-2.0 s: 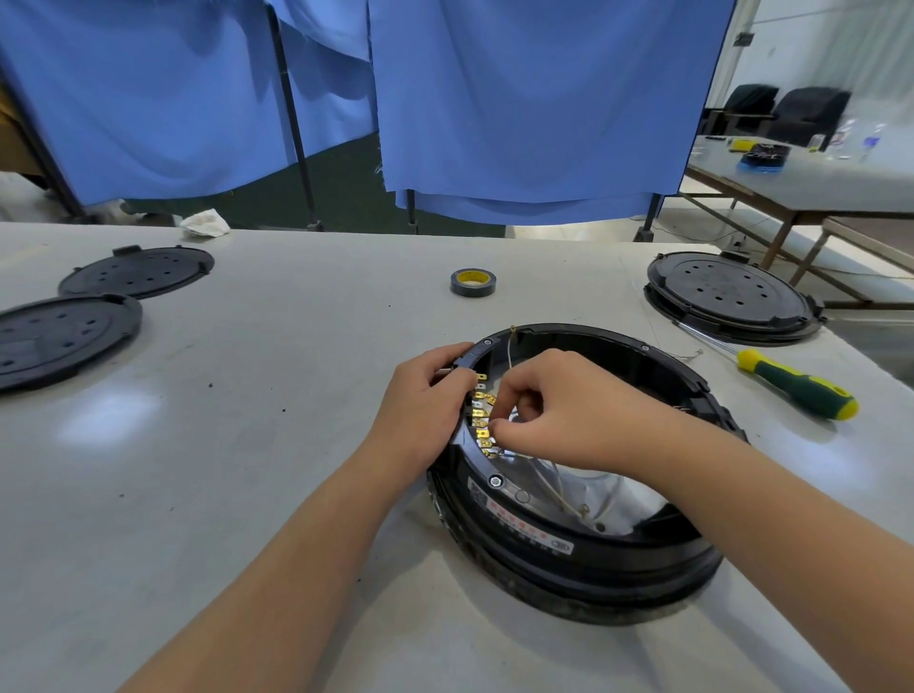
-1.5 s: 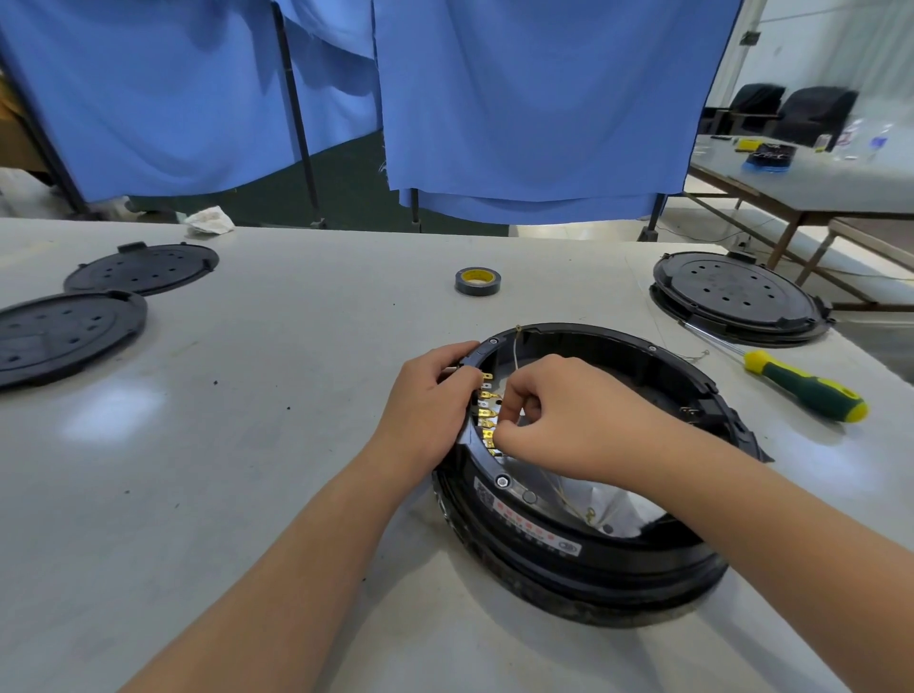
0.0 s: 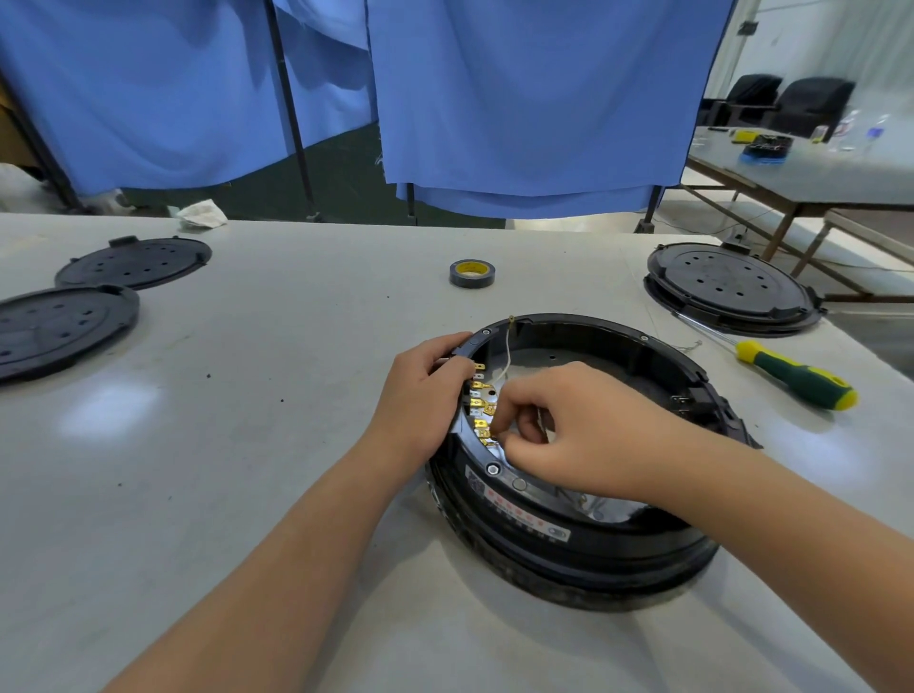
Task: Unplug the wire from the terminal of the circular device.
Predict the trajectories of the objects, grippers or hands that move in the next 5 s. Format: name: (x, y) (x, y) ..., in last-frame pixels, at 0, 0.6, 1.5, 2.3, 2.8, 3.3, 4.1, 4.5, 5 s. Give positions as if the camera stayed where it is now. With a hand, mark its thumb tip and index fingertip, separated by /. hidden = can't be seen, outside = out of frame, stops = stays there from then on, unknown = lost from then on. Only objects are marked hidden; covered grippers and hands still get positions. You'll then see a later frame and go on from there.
white wire with brass terminals: hidden hidden hidden hidden hidden (529, 395) (581, 453) (595, 372) (694, 290)
right hand: (502, 437)/(496, 444) (502, 439)/(511, 439) (510, 443)/(513, 445) (507, 435)/(512, 433) (509, 438)/(514, 437) (519, 402)/(515, 404) (518, 385)/(504, 384) (564, 304)/(554, 307) (676, 246)/(686, 252)

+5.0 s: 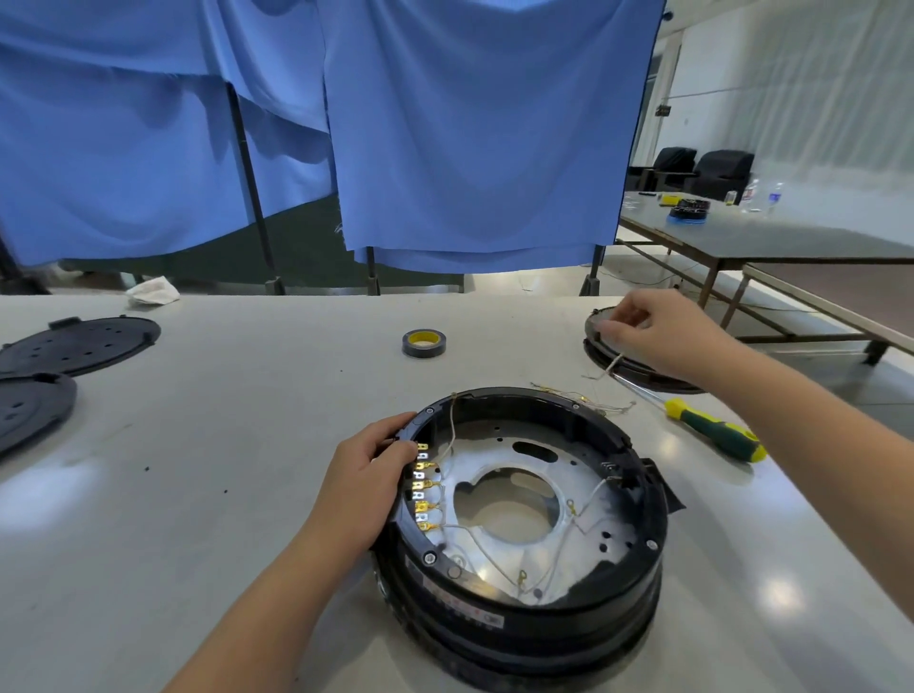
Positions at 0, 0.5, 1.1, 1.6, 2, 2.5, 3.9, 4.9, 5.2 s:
white wire with brass terminals: (614, 361) (569, 392) (579, 400) (590, 408) stops
white wire with brass terminals: (453, 432) (453, 432) (452, 434) (443, 479) (444, 481) (448, 476) (446, 496) stops
left hand: (407, 446)/(429, 414) (406, 445)/(429, 415) (407, 446)/(434, 416) (411, 443)/(440, 416) (409, 443)/(439, 416) (409, 444)/(440, 419) (410, 443)/(449, 425) (410, 444)/(443, 425) (411, 444)/(440, 419)
right hand: (595, 323)/(605, 327) (577, 383)/(566, 385) (455, 403)/(448, 411) (430, 459)/(432, 476) (438, 460)/(449, 470) (442, 462)/(444, 475) (424, 481)/(426, 479) (432, 498)/(431, 517) (430, 499)/(436, 512)

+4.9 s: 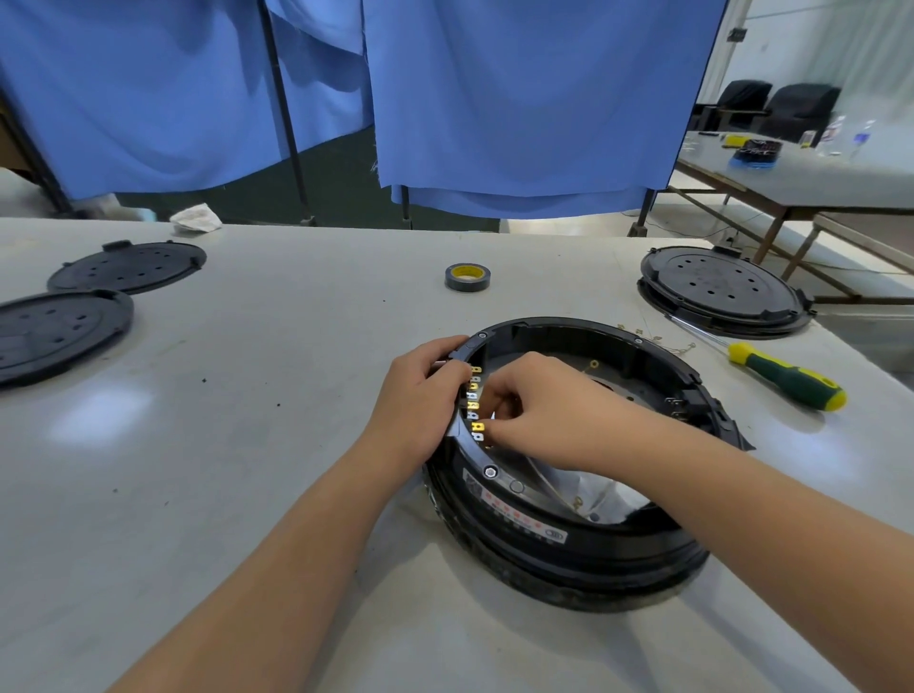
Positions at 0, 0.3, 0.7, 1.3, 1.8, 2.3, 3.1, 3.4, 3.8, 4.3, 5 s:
white wire with brass terminals: (547, 483) (547, 483) (547, 483) (547, 483) (493, 449) (491, 449) (492, 447) (493, 450) (492, 447) (497, 451) (502, 448)
right hand: (485, 420)/(487, 436) (483, 421)/(491, 432) (480, 427)/(490, 433) (490, 411)/(488, 425) (482, 446)/(507, 456) (485, 445)/(509, 449) (484, 440)/(512, 442) (488, 447)/(516, 450) (492, 443)/(517, 444) (488, 442)/(489, 443) (481, 450)/(494, 458)

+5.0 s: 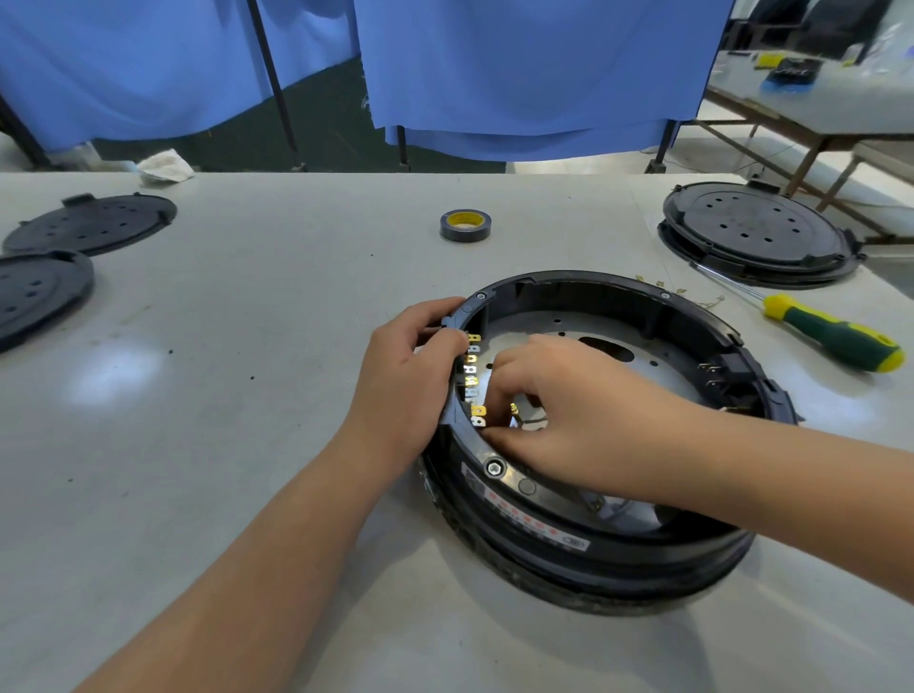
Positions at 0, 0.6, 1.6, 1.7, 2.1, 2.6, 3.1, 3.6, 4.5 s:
white wire with brass terminals: (500, 430) hidden hidden hidden hidden hidden (505, 433) (499, 431) (526, 428)
left hand: (455, 335)/(480, 301) (455, 336)/(486, 304) (457, 335)/(486, 303) (456, 335)/(485, 302) (458, 335)/(484, 302) (455, 335)/(490, 304) (492, 356)/(460, 313) (495, 354)/(457, 280) (488, 358)/(474, 294)
right hand: (475, 431)/(490, 441) (485, 427)/(486, 434) (491, 416)/(489, 423) (490, 413)/(484, 417) (490, 419)/(494, 431) (483, 426)/(487, 433) (499, 437)/(490, 433) (506, 423)/(470, 428) (523, 438)/(506, 418)

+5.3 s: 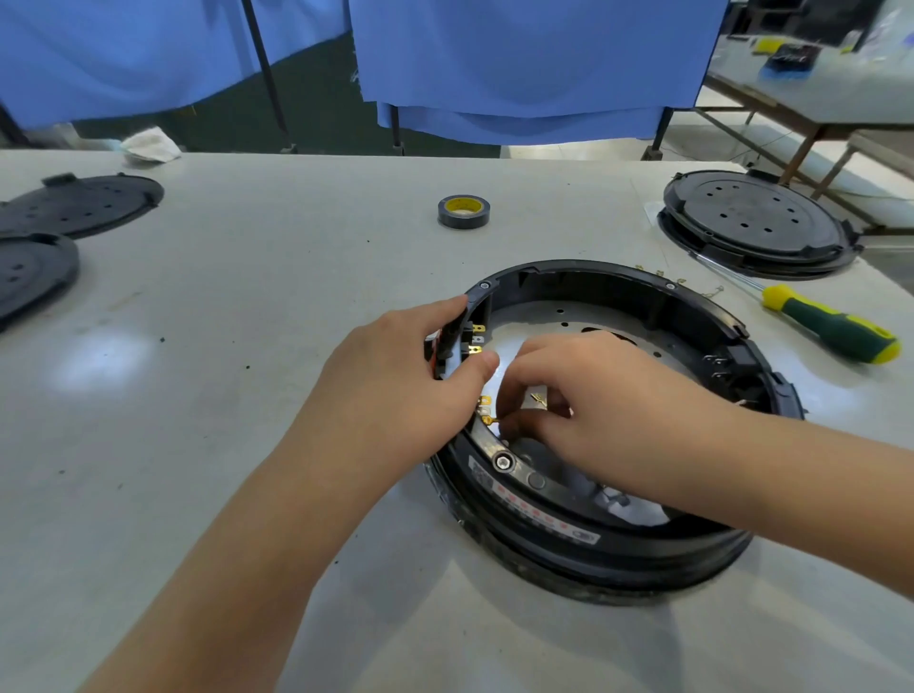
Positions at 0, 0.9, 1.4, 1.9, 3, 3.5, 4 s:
black circular device: (610, 429) (610, 429) (610, 429) (610, 429) (610, 429) (594, 427) (641, 456)
white wire with brass terminals: (503, 420) (503, 421) (503, 420) (502, 419) (501, 422) (580, 401) (547, 373)
left hand: (497, 345)/(482, 277) (479, 374)/(493, 285) (480, 379)/(517, 342) (493, 388)/(523, 343) (483, 389)/(523, 345) (478, 382)/(509, 339) (492, 395)/(538, 349)
right hand: (488, 420)/(490, 428) (506, 413)/(489, 421) (516, 411)/(492, 418) (533, 409)/(504, 419) (531, 417)/(498, 416) (579, 397)/(575, 411) (537, 367)/(530, 379)

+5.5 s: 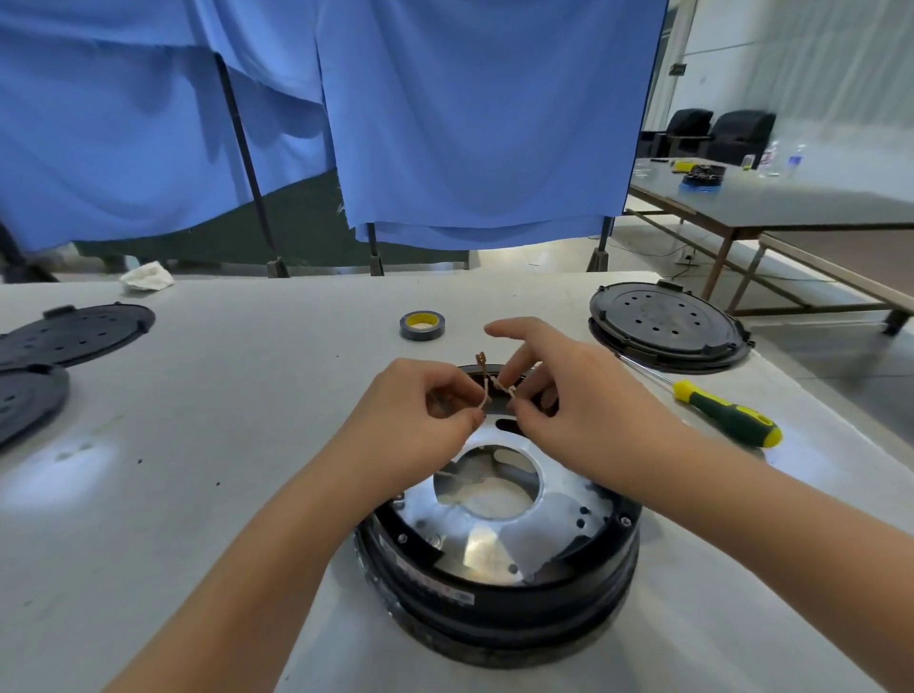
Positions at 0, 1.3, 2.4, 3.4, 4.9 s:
white wire with brass terminals: (507, 390) (520, 344) (541, 269) (624, 353) (587, 334)
white wire with brass terminals: (484, 397) (475, 411) (490, 349) (544, 364) (534, 347)
left hand: (479, 410)/(491, 404) (468, 424)/(473, 389) (492, 357)/(494, 347) (524, 348)/(513, 349) (462, 392)/(470, 352)
right hand: (519, 397)/(475, 324) (528, 335)/(489, 330) (581, 259)/(530, 271) (584, 349)/(560, 355) (530, 371)/(522, 342)

